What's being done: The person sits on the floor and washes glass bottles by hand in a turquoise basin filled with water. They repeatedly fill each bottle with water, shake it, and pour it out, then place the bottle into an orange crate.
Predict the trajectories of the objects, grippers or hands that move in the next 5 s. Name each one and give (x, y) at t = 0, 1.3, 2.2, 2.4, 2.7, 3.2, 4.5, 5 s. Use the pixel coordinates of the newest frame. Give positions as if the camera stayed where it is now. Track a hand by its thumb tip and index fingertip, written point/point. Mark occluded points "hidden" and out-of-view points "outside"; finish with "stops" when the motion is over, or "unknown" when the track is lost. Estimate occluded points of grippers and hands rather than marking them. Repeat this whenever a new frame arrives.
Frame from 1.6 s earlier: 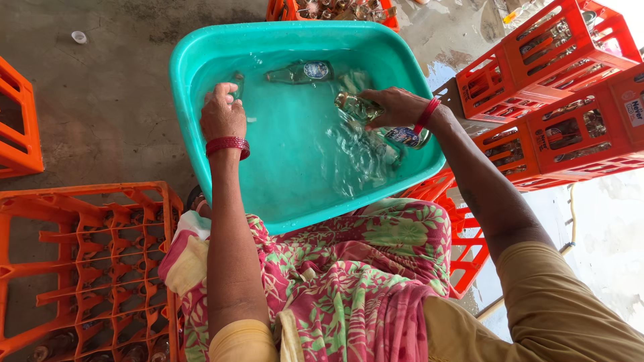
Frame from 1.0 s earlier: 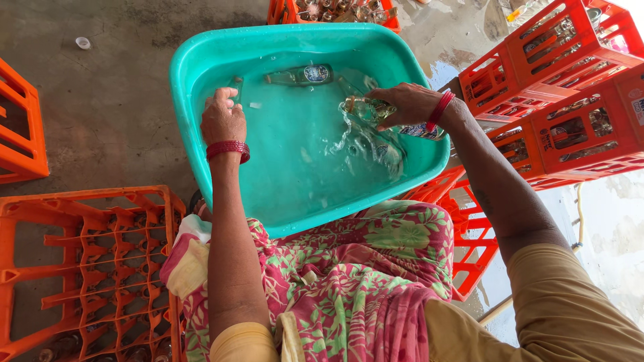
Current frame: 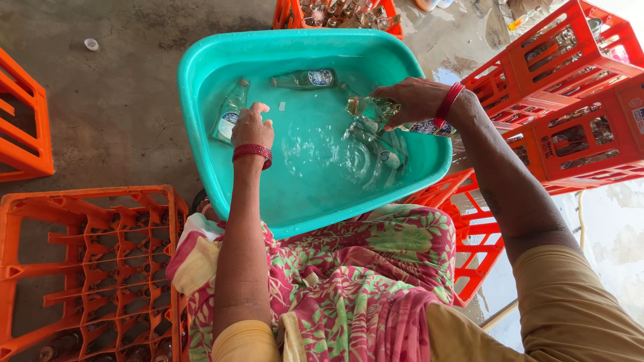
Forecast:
clear glass bottle with blue and white label: (401, 116) (367, 134) (386, 123) (388, 121) (389, 115) (342, 101) (373, 122) (359, 115)
left hand: (267, 122)/(263, 110) (295, 126)/(291, 111) (292, 124)/(287, 107) (293, 125)/(288, 108) (293, 125)/(289, 108) (331, 148)/(343, 112) (287, 121)/(283, 101) (316, 119)/(301, 100)
right hand: (389, 131)/(373, 97) (346, 135)/(333, 112) (363, 132)/(352, 106) (366, 130)/(353, 107) (366, 127)/(355, 97) (356, 90)/(330, 53) (357, 122)/(350, 102) (348, 112)/(334, 89)

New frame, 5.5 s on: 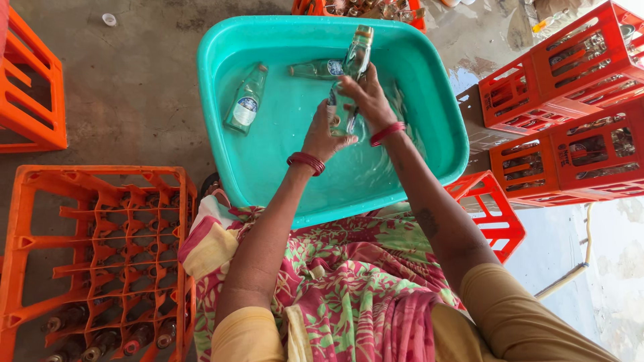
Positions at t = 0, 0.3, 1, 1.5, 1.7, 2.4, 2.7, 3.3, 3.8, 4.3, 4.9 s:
clear glass bottle with blue and white label: (348, 85) (366, 109) (395, 119) (399, 114) (401, 113) (399, 108) (394, 109) (396, 99) (426, 165) (447, 188) (270, 119)
left hand: (357, 140)/(332, 98) (316, 116)/(310, 95) (309, 114)/(304, 96) (311, 114)/(306, 96) (310, 114)/(306, 96) (312, 115)/(308, 96) (314, 114)/(310, 96) (309, 129)/(313, 108) (417, 124)/(404, 89) (466, 154)/(449, 128) (192, 25)/outside
right hand: (347, 80)/(357, 58) (356, 96)/(348, 84) (372, 112)/(366, 107) (373, 110)/(369, 107) (375, 110)/(374, 96) (371, 115)/(370, 100) (367, 123)/(364, 100) (382, 116)/(374, 85) (450, 147)/(396, 125) (483, 197)/(423, 148) (380, 185)/(368, 175)

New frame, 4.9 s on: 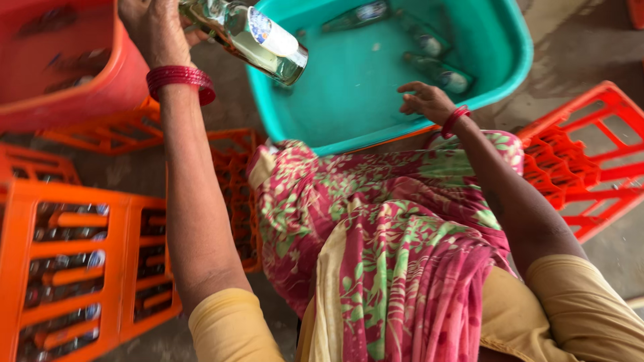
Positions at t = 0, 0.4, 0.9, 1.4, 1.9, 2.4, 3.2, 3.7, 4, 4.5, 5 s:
clear glass bottle with blue and white label: (247, 35) (238, 46) (299, 46) (297, 37) (328, 74) (336, 90) (336, 87) (338, 97) (344, 103) (365, 120) (360, 114)
left hand: outside (158, 3)/outside outside outside (285, 41)/(287, 46) (299, 64)/(303, 71) (309, 69)/(307, 75) (314, 78)/(310, 82) (331, 87)/(328, 87) (312, 4)/(321, 17) outside
right hand: (405, 95)/(399, 90) (396, 103)/(398, 96) (400, 95)/(402, 98) (402, 95)/(404, 97) (358, 104)/(364, 61) (342, 102)/(341, 96) (340, 97)/(336, 78) (349, 103)/(348, 85) (351, 114)/(348, 85) (359, 125)/(348, 118) (356, 116)/(346, 107)

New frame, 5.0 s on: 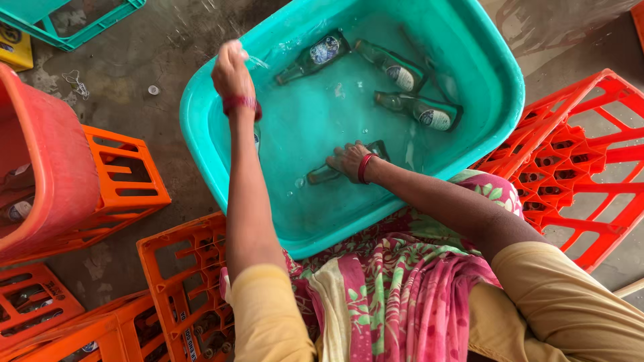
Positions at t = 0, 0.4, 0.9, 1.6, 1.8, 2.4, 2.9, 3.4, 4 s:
clear glass bottle with blue and white label: (348, 164) (349, 164) (348, 161) (334, 145) (320, 126) (304, 68) (364, 89) (385, 71) (392, 53)
left hand: (232, 46)/(239, 45) (223, 90)/(259, 78) (285, 134)/(277, 123) (276, 162)/(261, 149) (288, 168)/(271, 155) (286, 165)/(274, 154) (285, 160)/(271, 150) (279, 155)/(265, 143) (280, 155)/(267, 143)
right hand: (345, 168)/(331, 159) (350, 170)/(331, 161) (340, 177)/(331, 155) (323, 156)/(326, 140) (307, 138)/(310, 117) (293, 75)/(296, 43) (355, 107)/(329, 76) (382, 94)/(348, 68) (389, 85)/(348, 61)

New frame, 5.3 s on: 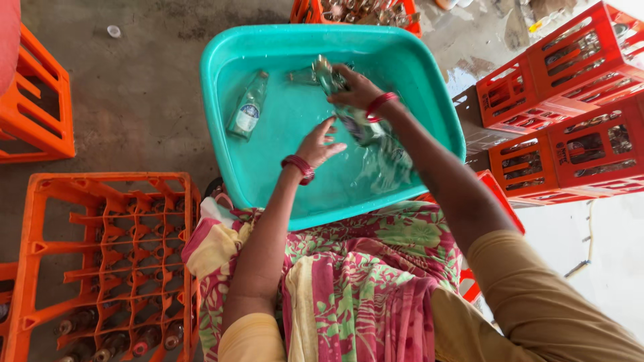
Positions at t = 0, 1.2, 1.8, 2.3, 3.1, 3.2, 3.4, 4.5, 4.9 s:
clear glass bottle with blue and white label: (348, 103) (371, 103) (333, 101) (375, 124) (386, 125) stops
left hand: (344, 148)/(333, 118) (348, 149)/(341, 113) (358, 145)/(336, 125) (328, 148)/(327, 138) (320, 150)/(321, 141) (320, 150)/(321, 141) (320, 150)/(321, 141) (325, 147)/(319, 133) (339, 112)/(345, 108)
right hand: (329, 101)/(331, 69) (368, 108)/(347, 67) (321, 106)/(330, 72) (359, 124)/(346, 105) (372, 126)/(363, 111) (373, 126)/(362, 111) (374, 127)/(361, 113) (374, 130)/(366, 118) (364, 130)/(357, 116)

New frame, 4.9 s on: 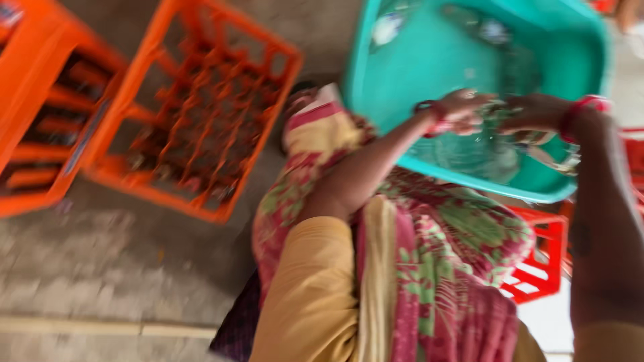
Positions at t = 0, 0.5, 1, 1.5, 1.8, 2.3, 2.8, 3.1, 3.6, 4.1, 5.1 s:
clear glass bottle with blue and white label: (528, 136) (356, 127) (178, 118) (186, 144) hidden hidden hidden hidden hidden hidden hidden
clear glass bottle with blue and white label: hidden hidden hidden (499, 167) (476, 160) (442, 104) (442, 95) (444, 94) (433, 101) (409, 100) (416, 106)
right hand: (502, 129)/(500, 111) (448, 72)/(460, 48) (492, 165)/(500, 140) (493, 189)/(510, 177) (452, 161)/(475, 155) (433, 115)/(450, 101) (437, 105)/(452, 88) (437, 102)/(458, 85) (436, 90)/(436, 89) (395, 117)/(417, 96) (405, 112)/(420, 88)

